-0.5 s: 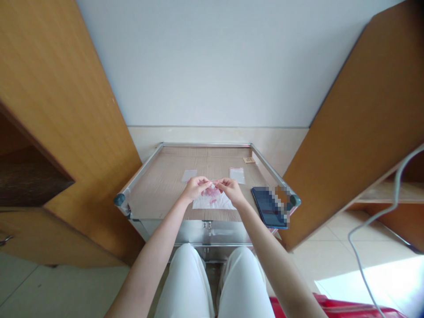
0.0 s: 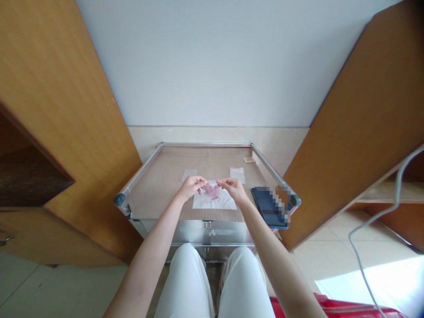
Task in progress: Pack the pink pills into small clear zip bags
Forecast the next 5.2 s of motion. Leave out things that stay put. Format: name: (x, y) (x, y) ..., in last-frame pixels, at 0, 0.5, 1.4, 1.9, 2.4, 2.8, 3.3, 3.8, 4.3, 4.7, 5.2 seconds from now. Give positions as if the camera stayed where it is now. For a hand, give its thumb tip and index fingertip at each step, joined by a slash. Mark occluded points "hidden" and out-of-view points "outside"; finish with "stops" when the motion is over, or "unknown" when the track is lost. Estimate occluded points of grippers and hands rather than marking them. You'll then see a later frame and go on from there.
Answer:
small clear zip bag: (212, 192) (214, 180) (206, 187) (196, 179) (190, 171) (192, 172) (194, 173) (190, 174) stops
small clear zip bag: (238, 175) (238, 175) (238, 175) (238, 175) (238, 175) (238, 175) (238, 175) (238, 175) (236, 174) (237, 172) (222, 173)
left hand: (208, 182)/(209, 185) (203, 184)/(201, 178) (216, 190)/(201, 176) (203, 183)/(193, 170) (196, 169)/(188, 163) (198, 171)/(191, 168) (199, 173)/(196, 168) (202, 184)/(202, 181) (202, 184)/(203, 185) (202, 185)/(204, 186) (205, 183)/(201, 176)
right hand: (219, 182)/(217, 185) (226, 176)/(223, 176) (215, 181)/(211, 179) (220, 182)/(218, 178) (231, 184)/(228, 181) (230, 184)/(228, 182) (230, 184)/(227, 182) (240, 174)/(243, 172) (242, 172)/(244, 172) (243, 168)/(243, 168) (228, 172)/(228, 173)

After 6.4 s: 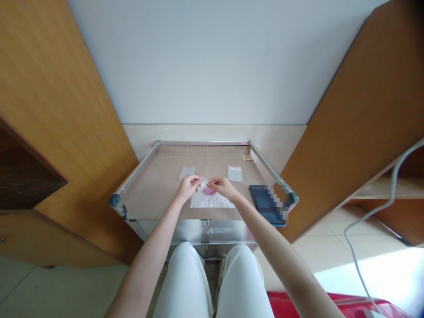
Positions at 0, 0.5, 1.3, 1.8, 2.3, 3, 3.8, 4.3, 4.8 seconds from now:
left hand: (203, 180)/(203, 182) (211, 193)/(205, 175) stops
right hand: (209, 184)/(208, 187) (207, 184)/(206, 188) (206, 187)/(202, 184) (209, 190)/(202, 182) (208, 189)/(204, 188) (217, 184)/(212, 183) (216, 191)/(216, 192) (217, 190)/(217, 191) (209, 183)/(207, 184)

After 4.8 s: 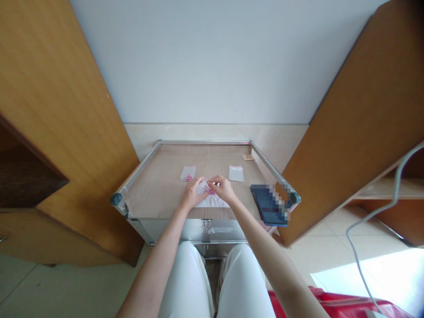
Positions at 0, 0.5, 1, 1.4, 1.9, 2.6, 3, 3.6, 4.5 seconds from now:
right hand: (210, 182)/(208, 183) (219, 188)/(217, 187) (216, 189)/(216, 189) (217, 188)/(216, 190) (217, 183)/(216, 183) (220, 189)/(219, 189) (219, 193)/(219, 192) (218, 192)/(218, 192) (210, 183)/(209, 183)

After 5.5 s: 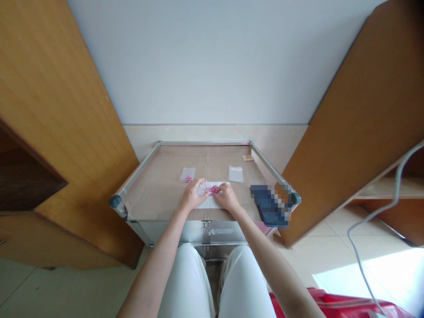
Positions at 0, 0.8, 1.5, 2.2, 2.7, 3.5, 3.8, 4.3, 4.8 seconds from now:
right hand: (216, 193)/(216, 193) (223, 187)/(221, 185) (220, 188)/(221, 191) (219, 189)/(221, 192) (220, 188)/(221, 192) (214, 185)/(211, 188) (211, 187)/(206, 191) (219, 188)/(217, 189) (219, 189)/(219, 190)

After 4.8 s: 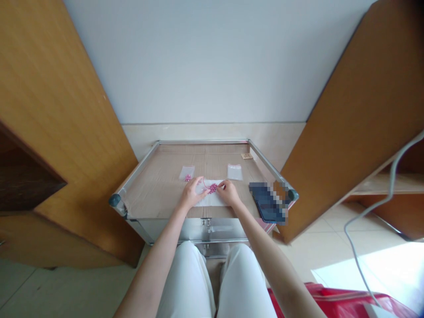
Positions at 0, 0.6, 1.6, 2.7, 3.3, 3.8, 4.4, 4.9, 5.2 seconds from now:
small clear zip bag: (200, 187) (200, 187) (200, 187) (200, 187) (206, 193) (207, 195) (208, 196) (208, 200) (208, 200)
left hand: (208, 191)/(204, 178) (208, 191)/(204, 178) (208, 191)/(204, 178) (206, 191)/(200, 176) (203, 184)/(204, 186) (206, 186)/(206, 187) (206, 187)/(206, 189) stops
right hand: (218, 187)/(218, 188) (217, 181)/(214, 180) (216, 183)/(216, 183) (205, 185)/(205, 187) (209, 186)/(210, 189) (212, 186)/(212, 188) (212, 187)/(211, 190) stops

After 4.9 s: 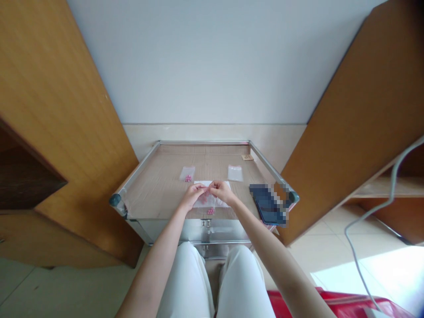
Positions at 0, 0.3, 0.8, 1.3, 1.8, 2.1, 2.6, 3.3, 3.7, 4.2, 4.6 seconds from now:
small clear zip bag: (209, 201) (209, 201) (208, 201) (208, 201) (209, 200) (209, 200) (211, 199) (211, 198) (209, 192) (207, 186) (203, 185)
left hand: (207, 189)/(207, 191) (207, 189)/(207, 191) (207, 190)/(207, 192) (208, 190)/(207, 192) (207, 190)/(207, 191) (207, 190)/(207, 193) (207, 189)/(206, 192) (205, 188)/(204, 192) (203, 185)/(203, 186) (216, 196)/(201, 181) (207, 189)/(196, 176)
right hand: (211, 190)/(210, 192) (211, 190)/(209, 192) (210, 190)/(210, 193) (215, 191)/(216, 193) (217, 189)/(218, 193) (213, 190)/(214, 193) (215, 188)/(217, 192) (217, 188)/(218, 192) (219, 186)/(218, 190) (215, 180)/(210, 181) (211, 182)/(206, 179)

